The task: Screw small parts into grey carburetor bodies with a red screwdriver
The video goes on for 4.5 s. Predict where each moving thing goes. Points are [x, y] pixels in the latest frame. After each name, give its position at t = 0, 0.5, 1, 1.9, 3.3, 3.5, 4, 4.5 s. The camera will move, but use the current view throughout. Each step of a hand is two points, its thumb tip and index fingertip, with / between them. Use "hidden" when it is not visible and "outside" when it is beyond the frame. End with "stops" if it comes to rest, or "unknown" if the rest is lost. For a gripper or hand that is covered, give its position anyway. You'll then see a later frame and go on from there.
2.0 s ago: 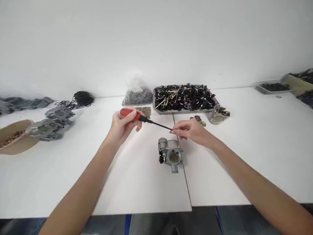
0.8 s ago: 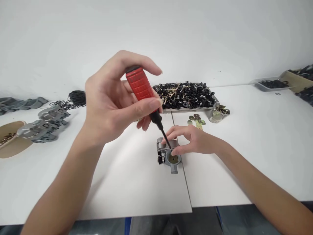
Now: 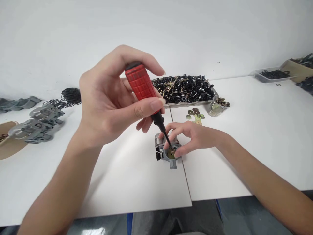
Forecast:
red screwdriver: [149, 99] [151, 99] [157, 110] [169, 122] [180, 127] hidden [177, 127] [176, 131]
small screw: [173, 150] [173, 149] [168, 156] [167, 156] hidden hidden hidden hidden
left hand: [168, 104]/[164, 75] [168, 105]/[165, 72] [172, 112]/[176, 82] [170, 132]/[206, 89] unknown
right hand: [176, 158]/[166, 150] [174, 156]/[173, 153] [177, 161]/[171, 154] [171, 148]/[163, 142] [167, 152]/[167, 147] [168, 151]/[166, 145] [169, 151]/[167, 148] [171, 150]/[168, 146]

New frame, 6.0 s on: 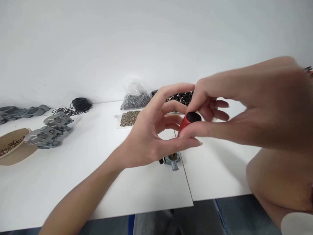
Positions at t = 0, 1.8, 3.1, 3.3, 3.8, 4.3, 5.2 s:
red screwdriver: [187, 127] [171, 130] [179, 137] [177, 132] [177, 133] [174, 135] [165, 128]
grey carburetor body: [172, 159] [172, 156] [170, 154] stops
left hand: [196, 145]/[198, 92] [199, 138]/[195, 123] [188, 138]/[211, 127] [188, 134]/[203, 123] [186, 133]/[208, 121] [181, 142]/[203, 122] [186, 112]/[197, 115]
right hand: [183, 122]/[175, 117] [174, 170]/[158, 140] [169, 166]/[161, 149] [169, 166]/[157, 148] [169, 165]/[160, 149] [170, 165]/[163, 152] [169, 166]/[157, 146]

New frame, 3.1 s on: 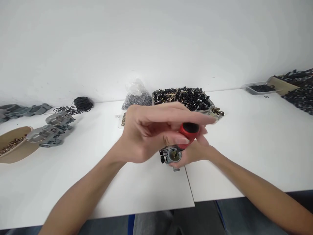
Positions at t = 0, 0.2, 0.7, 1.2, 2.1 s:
red screwdriver: [185, 137] [183, 132] [183, 133] [181, 135] [170, 128]
left hand: [194, 139]/[218, 127] [194, 135]/[209, 124] [192, 133]/[215, 121] [187, 142]/[211, 122] [193, 113]/[203, 116]

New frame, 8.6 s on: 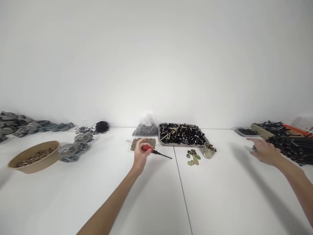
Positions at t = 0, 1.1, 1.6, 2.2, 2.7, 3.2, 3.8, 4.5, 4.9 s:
red screwdriver: [153, 151] [166, 154] stops
grey carburetor body: [256, 148] [265, 155] stops
grey carburetor body: [71, 153] [78, 145] [108, 150] [178, 170] [177, 173] [176, 176] stops
brass shaft with black lever: hidden hidden hidden hidden hidden [170, 136] [157, 145] [157, 147] [159, 149]
left hand: [152, 149]/[146, 139] [83, 148]/[72, 144] [116, 148]/[106, 142] [181, 168]/[178, 161] [178, 173]/[177, 163] [170, 158]/[171, 156] [157, 143]/[154, 143] [153, 140]/[149, 141] [158, 144]/[156, 145]
right hand: [252, 147]/[248, 140] [205, 145]/[203, 144] [204, 145]/[203, 144] [209, 143]/[207, 140] [187, 139]/[183, 137] [171, 137]/[169, 138] [158, 145]/[160, 141] [161, 146]/[163, 148] [160, 145]/[161, 147]

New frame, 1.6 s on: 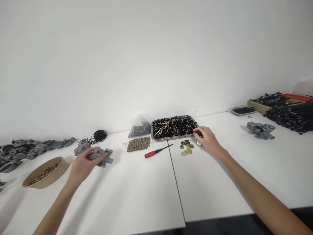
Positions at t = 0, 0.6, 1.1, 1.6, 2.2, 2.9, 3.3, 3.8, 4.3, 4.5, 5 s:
grey carburetor body: [101, 157] [169, 163] [169, 166] [168, 169] stops
brass shaft with black lever: hidden hidden hidden [163, 132] [148, 144] [149, 146] [150, 147] [152, 146] [153, 172] [153, 173] [162, 173]
left hand: [107, 155]/[99, 151] [170, 161]/[168, 155] [166, 167]/[168, 156] [158, 154]/[161, 152] [145, 142]/[144, 143] [141, 140]/[139, 141] [146, 143]/[146, 144] [151, 149]/[148, 148] [152, 172]/[150, 173] [152, 172]/[150, 176] [158, 178]/[159, 173]
right hand: [194, 134]/[194, 133] [197, 131]/[196, 128] [175, 132]/[171, 131] [163, 132]/[161, 134] [147, 144]/[148, 140] [151, 144]/[153, 145] [148, 143]/[150, 145] [159, 149]/[156, 155] [159, 153]/[158, 163] [159, 152]/[158, 162] [160, 150]/[157, 160]

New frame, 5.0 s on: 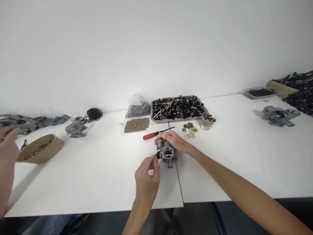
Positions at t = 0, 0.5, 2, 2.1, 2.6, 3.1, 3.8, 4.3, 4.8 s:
red screwdriver: [155, 134] [155, 135] [131, 122] [131, 121] [124, 121] [126, 123] [122, 122] stops
brass disc plate: hidden hidden hidden hidden hidden hidden [188, 127] [171, 132] [166, 154]
left hand: [156, 162]/[157, 157] [155, 136]/[155, 133] [132, 124]/[133, 121] [132, 123]/[130, 120] [124, 119]/[123, 120] [127, 120]/[125, 121] [121, 118]/[120, 120] stops
right hand: [159, 133]/[156, 143] [185, 130]/[185, 131] [168, 141]/[166, 145] [175, 128]/[176, 133] [185, 131]/[184, 130] [187, 130]/[186, 130] [188, 127]/[187, 128] [170, 130]/[170, 129] [165, 152]/[163, 150]

